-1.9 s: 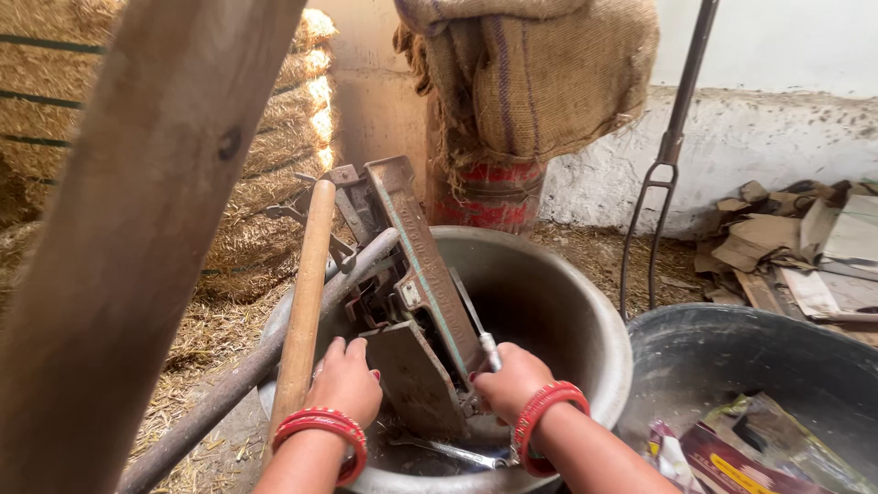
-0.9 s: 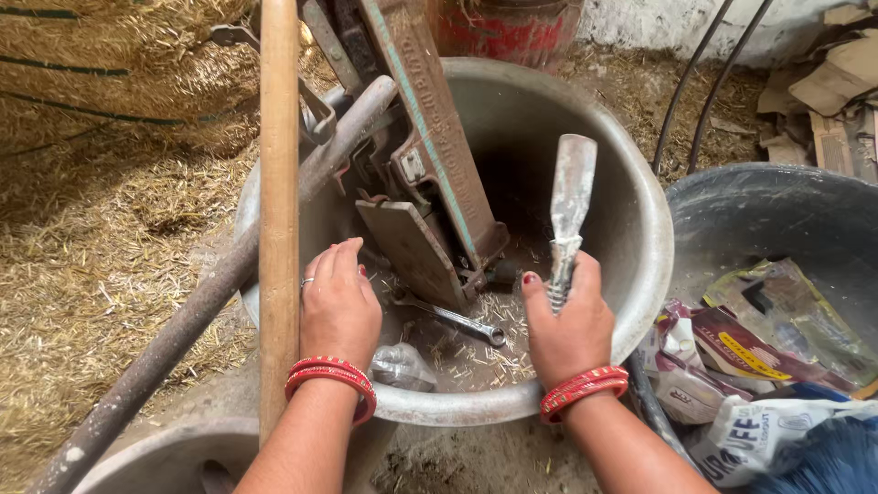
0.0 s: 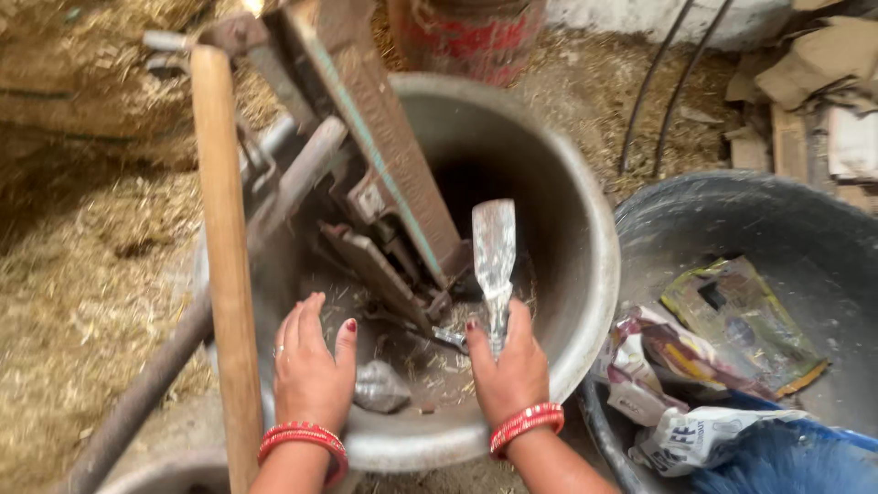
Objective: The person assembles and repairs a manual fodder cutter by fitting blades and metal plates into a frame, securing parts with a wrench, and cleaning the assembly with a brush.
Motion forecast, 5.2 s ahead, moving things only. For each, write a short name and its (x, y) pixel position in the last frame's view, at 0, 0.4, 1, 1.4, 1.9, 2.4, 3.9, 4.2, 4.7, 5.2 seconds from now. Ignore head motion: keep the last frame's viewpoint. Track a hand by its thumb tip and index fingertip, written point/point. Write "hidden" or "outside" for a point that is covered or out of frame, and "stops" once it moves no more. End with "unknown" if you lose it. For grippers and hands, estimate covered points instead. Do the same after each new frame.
rusty metal machine frame: (364, 165) (364, 165) (369, 184) (363, 186) (398, 198) (431, 227) (484, 245) (478, 236) (559, 118) outside
metal scraper with green and white handle: (497, 295) (503, 311) (430, 171) (404, 125) (424, 90) (402, 94) (519, 179) (513, 170) outside hidden
left hand: (349, 323)/(315, 294) (366, 165)/(313, 145) (306, 87)/(279, 59) (318, 135)/(292, 112) (348, 136)/(353, 132) (407, 214)/(412, 196) (475, 206)/(406, 174) (424, 208)/(396, 173) (464, 37)/(431, 8) unknown
right hand: (476, 330)/(505, 310) (485, 345)/(492, 337) (416, 203)/(432, 209) (395, 162)/(408, 164) (420, 130)/(440, 117) (421, 146)/(442, 94) (510, 224)/(537, 229) (513, 215)/(530, 226) (647, 53)/(674, 74) unknown

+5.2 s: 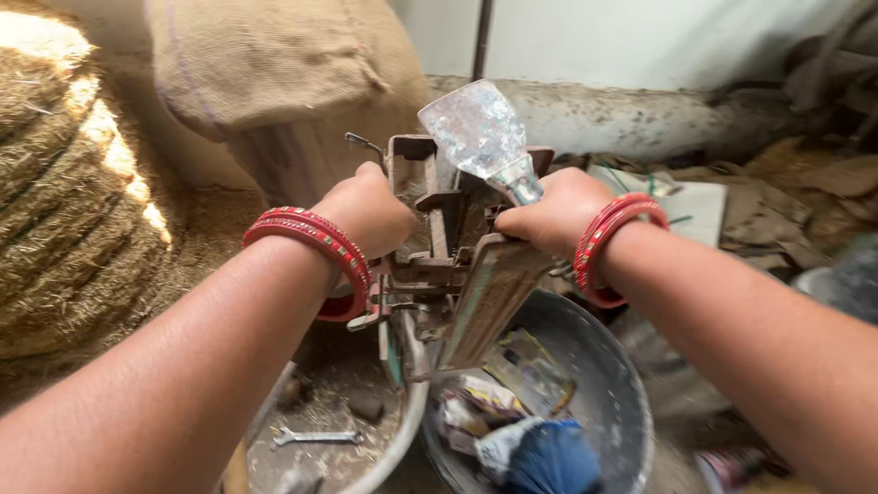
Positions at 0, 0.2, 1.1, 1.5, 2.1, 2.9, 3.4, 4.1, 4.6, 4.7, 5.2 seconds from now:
rusty metal machine frame: (460, 261) (543, 296) outside outside outside outside outside stops
metal scraper with green and white handle: (505, 165) (616, 184) outside outside outside outside (526, 487) (418, 434) (359, 407) (359, 387) (355, 376)
left hand: (395, 218)/(369, 198) (491, 252)/(456, 222) outside outside outside outside outside (345, 483)/(348, 478) (306, 452)/(312, 440) (305, 457)/(313, 443) (327, 445)/(336, 426)
right hand: (503, 224)/(526, 230) (614, 256)/(632, 257) outside outside outside outside outside (421, 478)/(437, 463) (372, 426)/(373, 397) (379, 419)/(373, 401) (366, 404)/(362, 396)

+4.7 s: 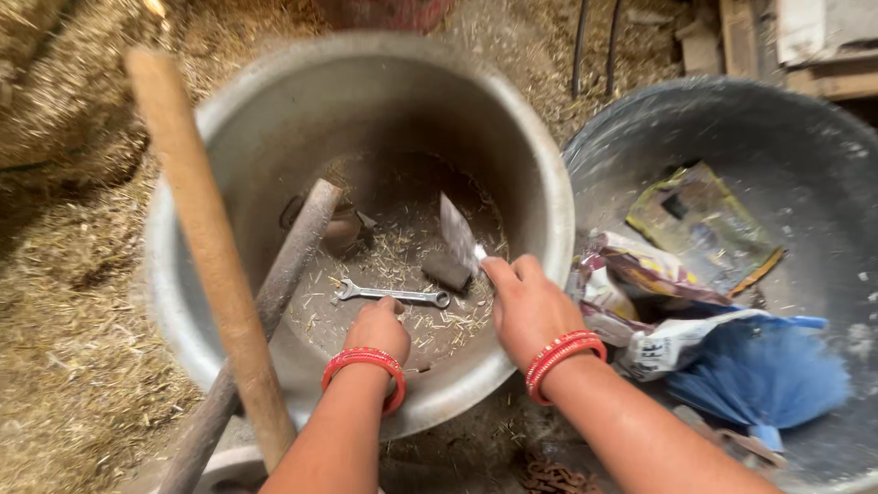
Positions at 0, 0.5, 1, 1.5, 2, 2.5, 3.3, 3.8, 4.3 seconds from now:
metal scraper with green and white handle: (469, 247) (465, 231) (466, 242) (487, 228) (605, 246) outside outside outside outside
silver combination wrench: (392, 294) (392, 294) (391, 309) (385, 242) (851, 411) hidden outside outside hidden
left hand: (389, 329)/(397, 311) (414, 311)/(422, 286) (410, 310)/(413, 307) (409, 260)/(380, 248) (665, 346)/(657, 320) outside outside outside outside
right hand: (503, 298)/(491, 269) (485, 275)/(476, 263) (484, 281)/(477, 274) (507, 283)/(497, 251) (632, 337)/(630, 314) outside outside outside outside

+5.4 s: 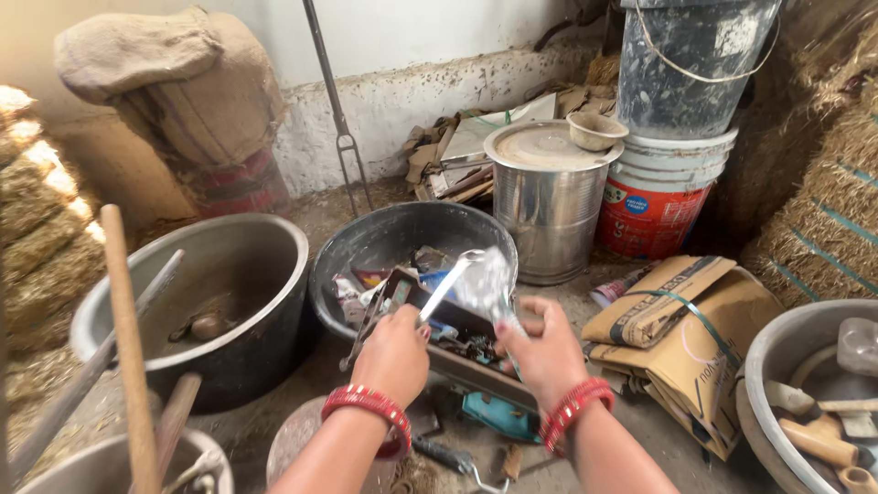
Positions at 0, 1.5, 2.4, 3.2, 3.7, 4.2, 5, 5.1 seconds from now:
rusty metal machine frame: (460, 350) (436, 363) (428, 369) (444, 382) (438, 389) (441, 384) stops
metal scraper with green and white handle: (497, 305) (405, 308) (402, 291) (399, 311) (382, 311) (380, 317) (365, 341) (367, 327)
silver combination wrench: (436, 299) (361, 302) (346, 331) (348, 356) (329, 360) stops
left hand: (424, 329)/(417, 325) (365, 305)/(368, 302) (352, 342)/(355, 344) (343, 368)/(342, 375) (335, 377)/(330, 385) (337, 375)/(333, 380) (333, 368)/(335, 371) (330, 372)/(336, 376)
right hand: (499, 324)/(518, 306) (413, 293)/(419, 282) (399, 287)/(403, 278) (394, 300)/(415, 287) (371, 302)/(391, 287) (371, 310)/(392, 292) (353, 341)/(364, 313) (360, 326)/(370, 309)

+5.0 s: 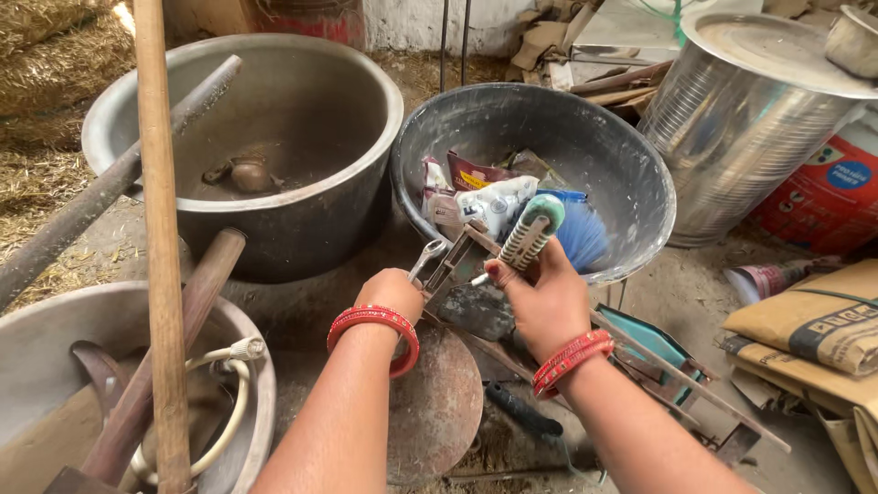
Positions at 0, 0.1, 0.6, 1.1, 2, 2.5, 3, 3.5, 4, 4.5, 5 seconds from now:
rusty metal machine frame: (590, 350) (583, 352) (588, 350) (580, 359) (581, 356) (590, 356) (590, 356) (575, 349) (565, 353) (557, 349) (566, 348)
metal scraper with green and white handle: (505, 268) (506, 247) (488, 256) (487, 233) (474, 248) (432, 309) (568, 236) (571, 216) (531, 221) (539, 221) (563, 211)
silver combination wrench: (420, 268) (419, 268) (416, 264) (413, 262) (413, 251) (375, 223) (437, 251) (436, 262) (428, 271) (429, 270) (439, 272)
left hand: (419, 285)/(418, 290) (414, 289)/(417, 296) (412, 287)/(417, 288) (406, 293)/(414, 286) (413, 279)/(412, 280) (395, 199)/(389, 234) (454, 236)/(454, 228) (451, 245)/(448, 233) (448, 254)/(465, 241) (449, 248)/(461, 242) (454, 244)/(458, 239)
right hand: (489, 262)/(510, 224) (500, 243)/(516, 220) (477, 252)/(506, 221) (476, 227)/(493, 191) (458, 253)/(472, 219) (413, 304)/(432, 285) (563, 219)/(574, 206) (566, 209)/(585, 196) (533, 211)/(552, 203) (539, 210)/(560, 200) (559, 197)/(581, 188)

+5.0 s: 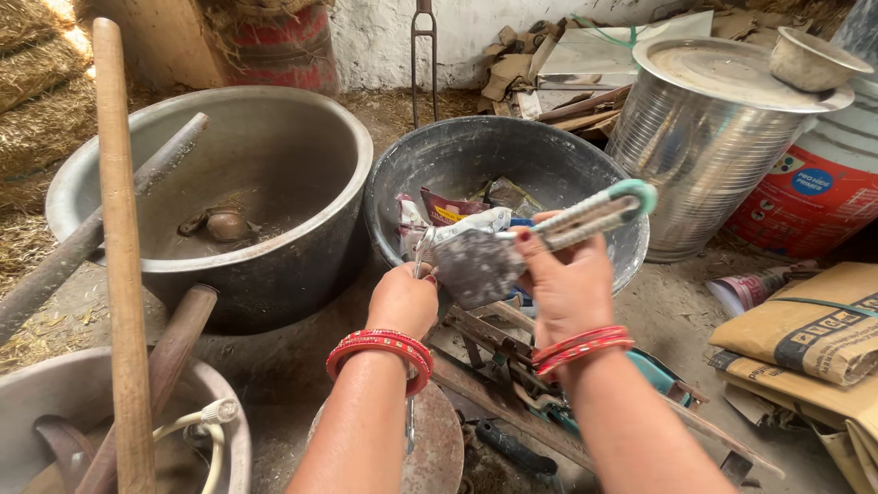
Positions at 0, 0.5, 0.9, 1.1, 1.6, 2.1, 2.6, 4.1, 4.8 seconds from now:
rusty metal machine frame: (542, 381) (546, 385) (550, 381) (553, 377) (556, 385) (530, 385) (532, 387) (549, 362) (510, 359)
metal scraper with green and white handle: (528, 244) (545, 247) (561, 268) (554, 275) (548, 266) (507, 298) (559, 343) (524, 279) (488, 238)
silver combination wrench: (416, 309) (432, 274) (441, 268) (443, 268) (434, 264) (431, 266) (432, 326) (419, 268) (421, 263)
left hand: (428, 280)/(433, 273) (444, 276)/(432, 271) (453, 286)/(431, 278) (455, 287)/(431, 279) (448, 277)/(430, 272) (451, 277)/(433, 267) (478, 292)/(478, 293) (421, 273)/(425, 261) (424, 272)/(426, 263)
right hand: (522, 231)/(543, 220) (540, 237)/(559, 226) (560, 263)/(570, 252) (548, 273)/(558, 257) (551, 283)/(544, 262) (504, 312)/(513, 293) (553, 363)/(546, 344) (540, 268)/(531, 278) (479, 235)/(495, 238)

